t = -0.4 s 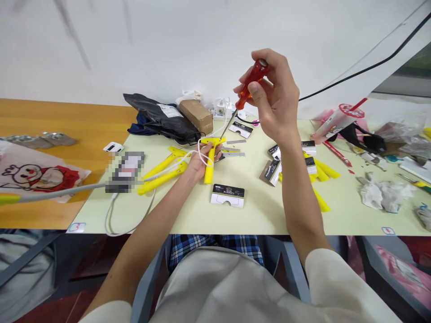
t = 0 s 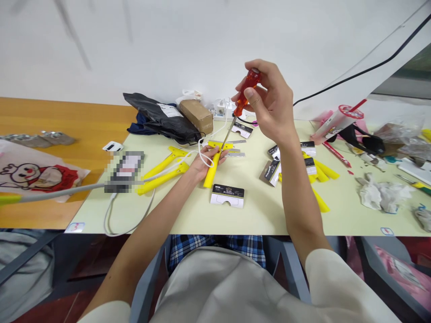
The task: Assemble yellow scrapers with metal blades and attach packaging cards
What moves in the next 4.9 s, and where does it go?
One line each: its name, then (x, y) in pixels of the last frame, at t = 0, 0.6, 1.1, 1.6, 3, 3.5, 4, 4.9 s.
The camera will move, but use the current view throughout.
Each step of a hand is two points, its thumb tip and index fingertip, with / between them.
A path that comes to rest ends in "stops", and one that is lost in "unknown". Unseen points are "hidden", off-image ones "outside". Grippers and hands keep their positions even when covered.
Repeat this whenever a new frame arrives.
red-handled screwdriver: (242, 100) (247, 99) (246, 100) (247, 98) (249, 100) (250, 100) (249, 101) (239, 110)
left hand: (222, 149)/(213, 149) (223, 150)/(216, 149) (225, 150)/(217, 149) (224, 151)/(219, 149) (224, 151)/(218, 150) (224, 152)/(218, 150) (224, 152)/(218, 151) (225, 153)/(224, 151)
right hand: (247, 89)/(245, 68) (249, 87)/(249, 66) (244, 91)/(245, 67) (248, 88)/(248, 62) (250, 92)/(252, 64) (251, 90)/(253, 61) (253, 91)/(252, 61) (237, 103)/(234, 79)

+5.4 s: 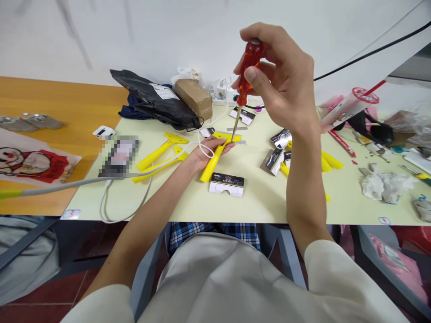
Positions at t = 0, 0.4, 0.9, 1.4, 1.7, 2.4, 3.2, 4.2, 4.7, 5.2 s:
red-handled screwdriver: (245, 83) (242, 88) (236, 98) (247, 96) (247, 101) (245, 106) (243, 107) (257, 74) (247, 126) (239, 128)
yellow scraper: (215, 157) (214, 156) (213, 156) (212, 156) (213, 156) (215, 158) (214, 158) (201, 143) (195, 140) (197, 140)
left hand: (226, 141)/(225, 138) (225, 141)/(226, 137) (225, 141)/(226, 137) (224, 141)/(227, 137) (226, 142)/(227, 138) (227, 143)/(229, 138) (228, 145)/(227, 140) (211, 123)/(209, 121) (203, 115)/(201, 115) (202, 120)/(210, 120)
right hand: (244, 79)/(241, 39) (241, 80)/(232, 50) (235, 98)/(222, 71) (250, 107)/(237, 65) (249, 108)/(234, 68) (251, 98)/(225, 78) (247, 95)/(223, 79) (260, 93)/(232, 73) (227, 136)/(228, 134) (223, 136)/(221, 135)

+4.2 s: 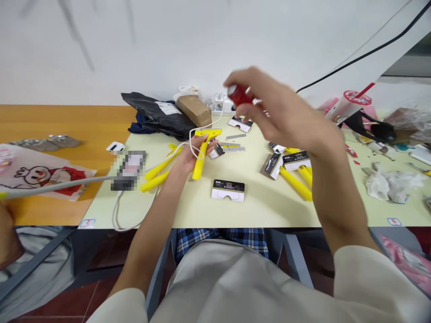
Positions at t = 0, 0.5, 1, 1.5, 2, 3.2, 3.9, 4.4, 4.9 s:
red-handled screwdriver: (240, 97) (244, 134) (237, 136) (244, 139) (241, 126) (214, 128) (216, 118) (229, 120) (247, 121)
yellow scraper: (202, 153) (196, 150) (198, 150) (206, 159) (210, 160) (210, 163) (211, 161) (214, 161) (218, 158)
left hand: (210, 134)/(209, 132) (202, 127)/(201, 127) (202, 132)/(209, 131) (206, 139)/(208, 137) (206, 137)/(207, 140) (205, 139)/(204, 144) (210, 140)/(209, 140) (213, 143)/(210, 141) (221, 141)/(220, 139)
right hand: (244, 111)/(220, 97) (227, 145)/(227, 143) (223, 145)/(221, 143) (227, 145)/(225, 142) (230, 130)/(226, 132) (210, 138)/(201, 134) (205, 125)/(209, 127) (212, 125)/(218, 129) (228, 130)/(235, 132)

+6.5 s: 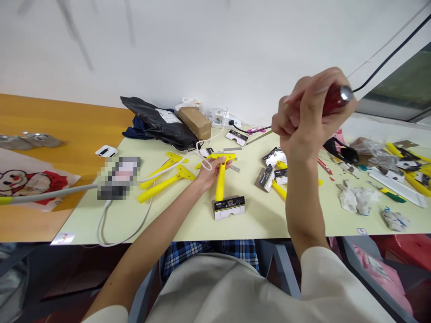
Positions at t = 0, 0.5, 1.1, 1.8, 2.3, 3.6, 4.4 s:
red-handled screwdriver: (306, 110) (264, 127) (248, 131) (242, 126) (247, 128) (242, 131) (240, 132)
left hand: (229, 158)/(225, 158) (225, 157)/(223, 157) (225, 156)/(221, 157) (224, 156)/(220, 156) (219, 155)/(216, 154) stops
right hand: (335, 68)/(293, 109) (263, 99)/(252, 129) (242, 110)/(235, 131) (237, 117)/(229, 112) (241, 132)/(238, 110) (236, 136)/(237, 121) (235, 140)/(238, 121)

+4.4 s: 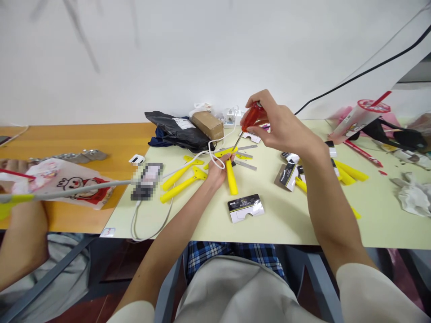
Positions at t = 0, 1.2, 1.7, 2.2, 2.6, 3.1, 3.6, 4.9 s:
red-handled screwdriver: (246, 125) (265, 131) (267, 128) (263, 128) (265, 128) (268, 129) (276, 116) (268, 173)
yellow scraper: (230, 171) (230, 172) (230, 172) (230, 172) (229, 173) (227, 172) (226, 170) (199, 218)
left hand: (233, 153)/(227, 153) (234, 155)/(228, 154) (235, 155)/(228, 152) (234, 154)/(228, 151) (233, 155)/(227, 155) (233, 155)/(226, 154) (231, 152)/(225, 150) (208, 195)/(204, 191)
right hand: (241, 134)/(243, 114) (238, 134)/(242, 120) (240, 131)/(244, 115) (238, 131)/(239, 113) (240, 130)/(242, 110) (240, 135)/(240, 113) (250, 122)/(259, 101) (271, 189)/(263, 176)

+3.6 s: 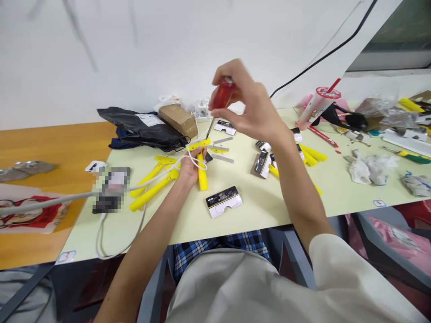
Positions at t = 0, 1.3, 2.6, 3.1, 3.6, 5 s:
red-handled screwdriver: (219, 103) (243, 161) (248, 166) stops
yellow scraper: (201, 165) (174, 220) (188, 200) (199, 179) (187, 171) (193, 171)
small black and white blade packet: hidden (198, 156) (209, 133) (227, 124) (201, 131) (191, 142)
metal scraper blade: hidden (177, 186) (191, 171) (205, 153) hidden hidden
left hand: (205, 147)/(199, 144) (181, 195)/(178, 190) (196, 179)/(191, 178) (207, 160)/(202, 159) (188, 152)/(188, 148) (199, 152)/(194, 152)
right hand: (210, 112)/(215, 88) (248, 179)/(239, 167) (217, 129)/(208, 131) (238, 126)/(232, 120) (207, 139)/(201, 134) (227, 144)/(223, 146)

